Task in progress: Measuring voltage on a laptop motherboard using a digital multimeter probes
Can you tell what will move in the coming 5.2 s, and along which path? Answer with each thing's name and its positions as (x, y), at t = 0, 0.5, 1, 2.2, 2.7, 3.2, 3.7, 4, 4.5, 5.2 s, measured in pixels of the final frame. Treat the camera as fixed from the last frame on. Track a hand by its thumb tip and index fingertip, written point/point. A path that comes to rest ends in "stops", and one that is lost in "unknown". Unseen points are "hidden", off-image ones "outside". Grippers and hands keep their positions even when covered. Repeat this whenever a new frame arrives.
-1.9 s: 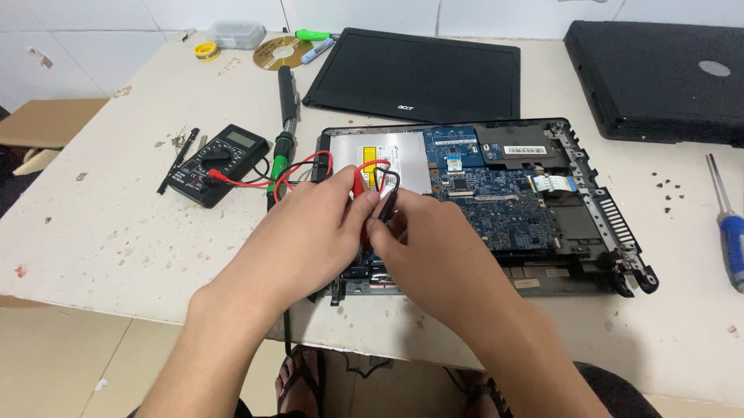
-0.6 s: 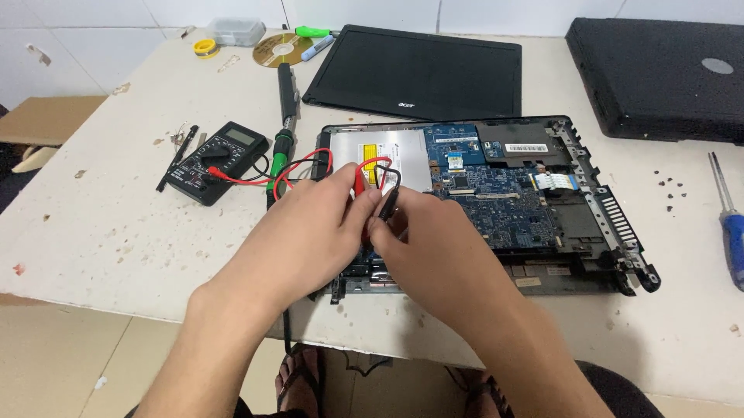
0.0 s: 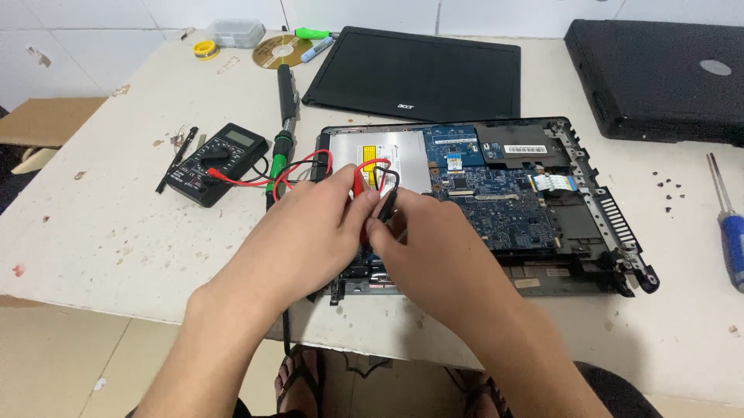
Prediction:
red multimeter probe: (359, 194) (360, 193) (360, 191) (356, 197) (357, 197) (357, 197) (354, 198) (351, 214) (347, 226) (335, 219)
black multimeter probe: (385, 211) (386, 211) (388, 209) (388, 209) (387, 210) (388, 208) (387, 210) (382, 222) (380, 235) (451, 208)
left hand: (371, 193)/(358, 212) (372, 193)/(357, 213) (369, 191)/(358, 209) (364, 194)/(354, 212) (364, 194)/(355, 216) (366, 194)/(357, 208) (363, 196)/(352, 216) (362, 207)/(348, 222) (355, 217)/(346, 227) (336, 197)/(345, 213)
right hand: (374, 218)/(390, 248) (373, 216)/(391, 248) (374, 213)/(385, 243) (376, 213)/(381, 241) (376, 211)/(381, 241) (375, 210)/(380, 238) (372, 215)/(383, 246) (369, 231)/(388, 258) (362, 239)/(371, 256) (408, 200)/(395, 219)

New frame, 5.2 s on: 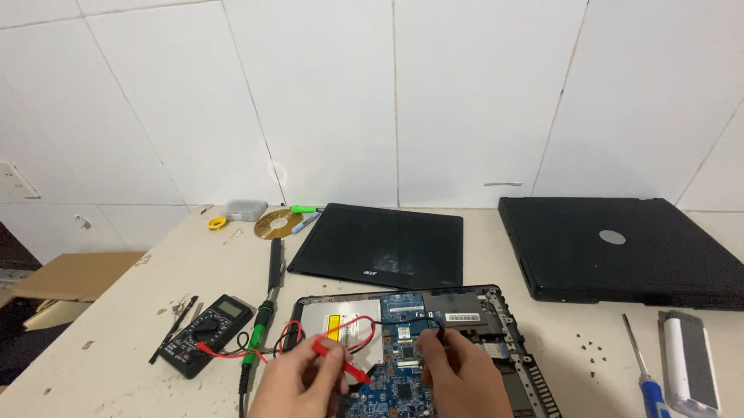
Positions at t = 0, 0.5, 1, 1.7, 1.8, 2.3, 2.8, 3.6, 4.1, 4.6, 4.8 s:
red multimeter probe: (343, 365) (343, 361) (355, 343) (369, 315) stops
black multimeter probe: (435, 352) (412, 348) (405, 330) (411, 305) (419, 303) (412, 303) (420, 304) (410, 308) stops
left hand: (343, 346)/(351, 357) (346, 336)/(351, 341) (362, 334)/(356, 331) (375, 311)/(368, 306) (378, 312)/(370, 303) (382, 317)/(374, 295) (380, 316)/(374, 302) stops
right hand: (401, 346)/(391, 360) (413, 322)/(396, 348) (398, 320)/(397, 327) (406, 293)/(406, 299) (415, 290)/(412, 296) (410, 292)/(405, 301) (417, 294)/(412, 298) (407, 300)/(403, 303) stops

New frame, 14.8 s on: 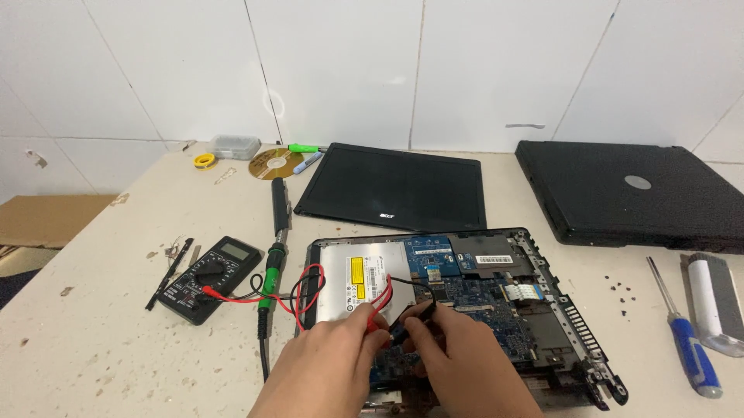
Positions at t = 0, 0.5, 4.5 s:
black multimeter probe: (413, 324) (414, 324) (391, 316)
left hand: (383, 337)/(372, 332) (384, 337)/(373, 328) (405, 321)/(387, 327)
right hand: (407, 318)/(405, 329) (408, 319)/(402, 326) (435, 313)/(432, 292)

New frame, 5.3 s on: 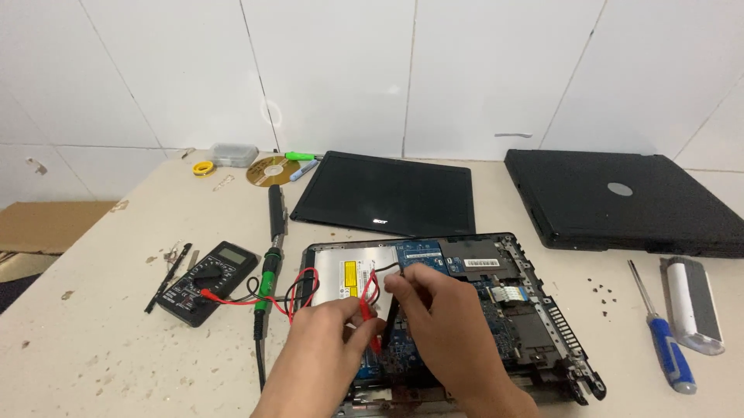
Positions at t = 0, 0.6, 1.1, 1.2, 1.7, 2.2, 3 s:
left hand: (376, 320)/(363, 334) (366, 322)/(355, 294) (365, 323)/(361, 297) (365, 322)/(363, 301) (366, 325)/(358, 302) (363, 325)/(357, 313) (367, 326)/(358, 315)
right hand: (387, 278)/(393, 304) (380, 293)/(387, 324) (386, 296)/(390, 325) (385, 297)/(389, 326) stops

